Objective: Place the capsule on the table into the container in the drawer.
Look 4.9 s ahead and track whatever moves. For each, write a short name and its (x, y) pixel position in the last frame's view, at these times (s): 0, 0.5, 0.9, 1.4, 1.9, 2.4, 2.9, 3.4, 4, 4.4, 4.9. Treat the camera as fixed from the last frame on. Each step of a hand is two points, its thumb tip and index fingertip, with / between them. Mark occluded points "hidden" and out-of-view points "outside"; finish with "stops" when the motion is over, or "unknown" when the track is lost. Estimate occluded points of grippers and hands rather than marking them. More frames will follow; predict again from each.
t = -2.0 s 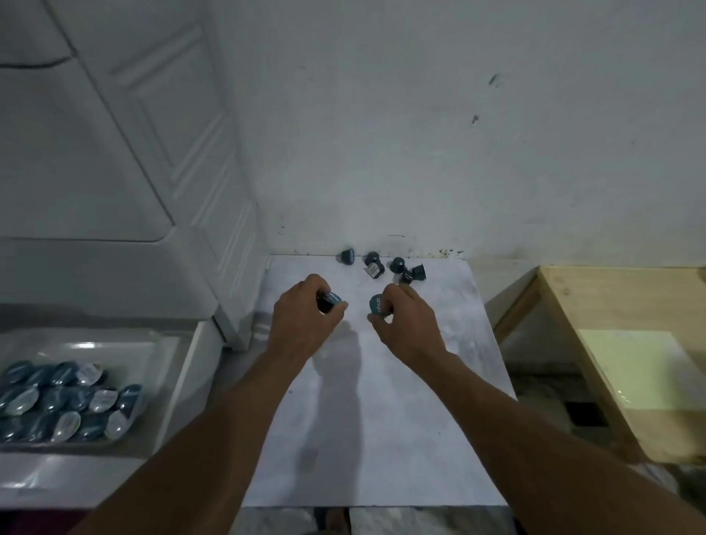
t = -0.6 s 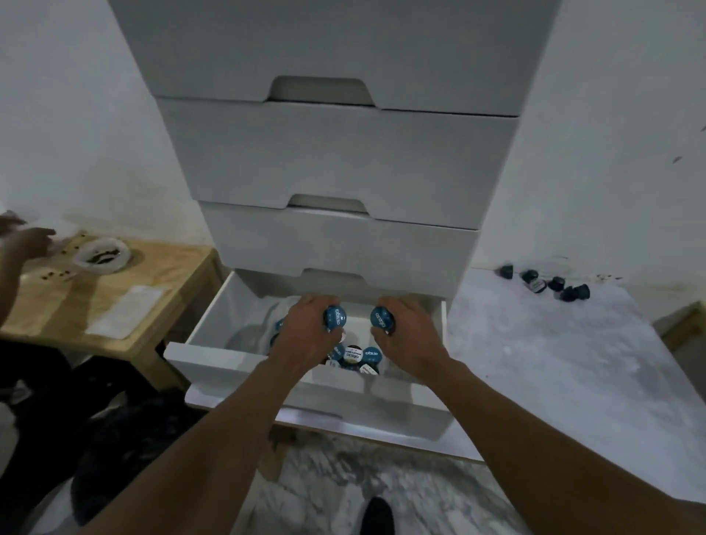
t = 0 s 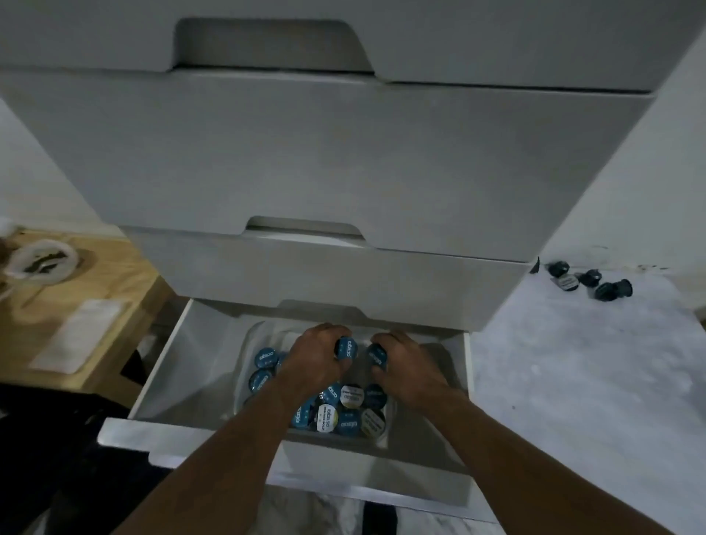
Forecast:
blue coffee capsule: (345, 349) (352, 359) (352, 368) (354, 372) stops
blue coffee capsule: (377, 354) (377, 360) (376, 366) (376, 371) stops
left hand: (348, 355)/(351, 329) (354, 371)/(359, 353) (349, 360)/(354, 350) (349, 363)/(354, 358) (351, 352)/(355, 331) (416, 402)/(420, 388) (644, 414)/(636, 393) outside (639, 284)/(639, 274) (620, 290)/(616, 281) (615, 298)/(608, 285)
right hand: (372, 366)/(371, 336) (377, 369)/(372, 344) (378, 362)/(371, 356) (376, 367)/(372, 362) (392, 371)/(392, 352) (511, 449)/(516, 424) outside outside outside/(691, 286) (638, 287)/(623, 270) (632, 293)/(628, 286)

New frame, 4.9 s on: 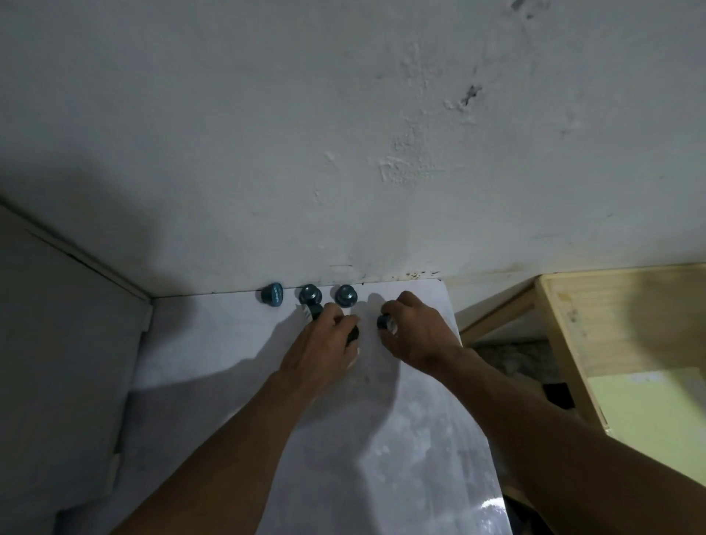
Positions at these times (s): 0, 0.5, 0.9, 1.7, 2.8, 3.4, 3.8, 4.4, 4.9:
blue coffee capsule: (352, 332) (319, 389) outside outside outside outside outside outside outside
white-lidded coffee capsule: (386, 322) (405, 371) outside outside outside outside outside outside outside
left hand: (356, 340)/(355, 317) (338, 405)/(326, 361) outside outside outside outside outside outside outside
right hand: (379, 328)/(383, 311) (391, 389)/(393, 351) outside/(394, 522) outside outside outside outside outside outside

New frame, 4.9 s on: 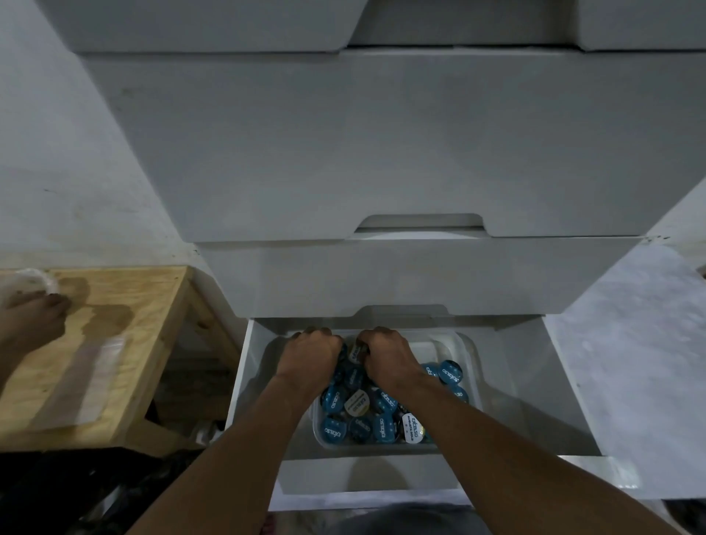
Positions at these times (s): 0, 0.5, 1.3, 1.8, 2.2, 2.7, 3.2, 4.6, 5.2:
blue coffee capsule: (552, 247) (552, 247) (552, 247) (552, 247) (552, 247) hidden hidden (670, 264) (696, 384)
white-lidded coffee capsule: (588, 258) (588, 258) (588, 258) (588, 258) (588, 258) (588, 258) (587, 261) outside outside
left hand: (331, 352)/(334, 345) (351, 343)/(350, 333) outside/(690, 335) outside (669, 276)/(650, 270) (590, 250)/(591, 244) (564, 253)/(559, 244) outside/(677, 248) outside
right hand: (374, 353)/(360, 342) (394, 345)/(397, 333) outside outside outside (646, 264)/(632, 253) (596, 259)/(584, 253) outside outside

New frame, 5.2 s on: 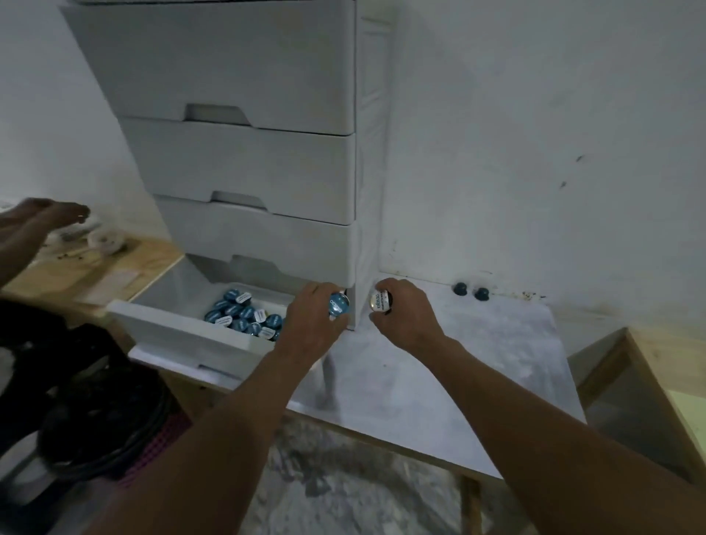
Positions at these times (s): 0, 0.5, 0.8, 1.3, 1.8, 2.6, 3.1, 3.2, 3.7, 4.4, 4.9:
blue coffee capsule: (338, 303) (207, 291) (188, 286) (234, 290) (249, 290) (256, 300) (255, 299) (255, 299) (254, 296) hidden hidden
white-lidded coffee capsule: (381, 300) (256, 291) (239, 288) (258, 298) (267, 296) (270, 304) (268, 305) (267, 305) (266, 302) hidden hidden
left hand: (345, 316)/(337, 297) (209, 296)/(209, 279) (189, 290)/(189, 273) (233, 294)/(238, 276) (246, 294)/(252, 277) (252, 299)/(259, 292) (250, 296)/(256, 294) (249, 296)/(256, 294) (248, 292)/(254, 289) (235, 279)/(242, 273) (296, 289)/(301, 282)
right hand: (373, 313)/(377, 288) (249, 302)/(251, 281) (231, 298)/(237, 275) (250, 303)/(258, 287) (260, 301)/(266, 285) (266, 304)/(272, 300) (270, 300)/(272, 301) (268, 300)/(269, 301) (267, 297)/(273, 296) (269, 287)/(282, 282) (327, 303)/(345, 300)

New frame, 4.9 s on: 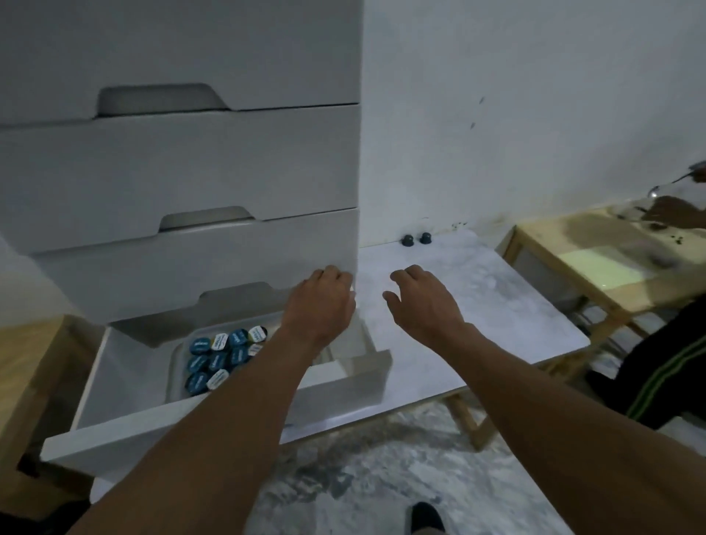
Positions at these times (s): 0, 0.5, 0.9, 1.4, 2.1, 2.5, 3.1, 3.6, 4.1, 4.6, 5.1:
blue coffee capsule: (407, 240) (407, 240) (407, 240) (407, 240) (410, 243) (412, 254) (439, 222) (402, 250) (273, 319) (247, 332) (254, 325)
white-lidded coffee capsule: (425, 238) (425, 238) (425, 238) (425, 238) (426, 239) (436, 252) (463, 216) (430, 240) (310, 306) (283, 317) (285, 319)
left hand: (348, 290)/(343, 282) (465, 242)/(455, 234) (461, 236)/(450, 233) (427, 246)/(422, 237) (417, 251)/(414, 241) (419, 257)/(418, 248) (452, 219)/(440, 214) (416, 255)/(403, 246) (285, 324)/(270, 308) (247, 334)/(238, 313) (257, 328)/(250, 307)
right hand: (389, 290)/(396, 280) (495, 251)/(497, 246) (489, 234)/(488, 231) (454, 234)/(453, 233) (430, 238)/(426, 234) (438, 248)/(431, 243) (464, 215)/(469, 210) (434, 249)/(428, 227) (316, 321)/(304, 296) (285, 327)/(276, 302) (284, 329)/(279, 308)

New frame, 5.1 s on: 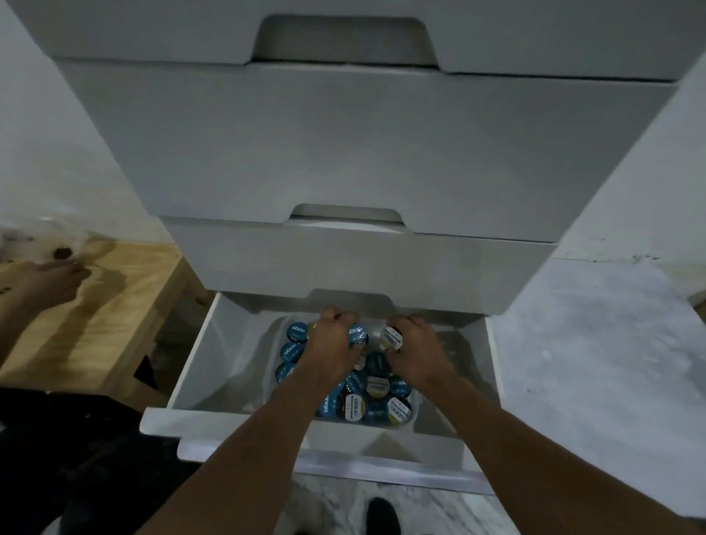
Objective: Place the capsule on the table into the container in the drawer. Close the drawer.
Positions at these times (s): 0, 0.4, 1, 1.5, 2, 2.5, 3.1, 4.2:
blue coffee capsule: (356, 335) (373, 330) (380, 334) (380, 336) (382, 336) (380, 334) (374, 337) (374, 337)
left hand: (359, 342)/(357, 312) (371, 338)/(377, 312) (375, 340)/(381, 316) (375, 342)/(379, 317) (371, 336)/(377, 329) (371, 333)/(373, 323) (332, 352)/(334, 338) (266, 534)/(262, 469)
right hand: (389, 350)/(387, 321) (398, 346)/(397, 322) (399, 351)/(396, 328) (403, 345)/(396, 323) (403, 343)/(396, 333) (400, 343)/(398, 332) (396, 360)/(398, 356) (343, 524)/(377, 468)

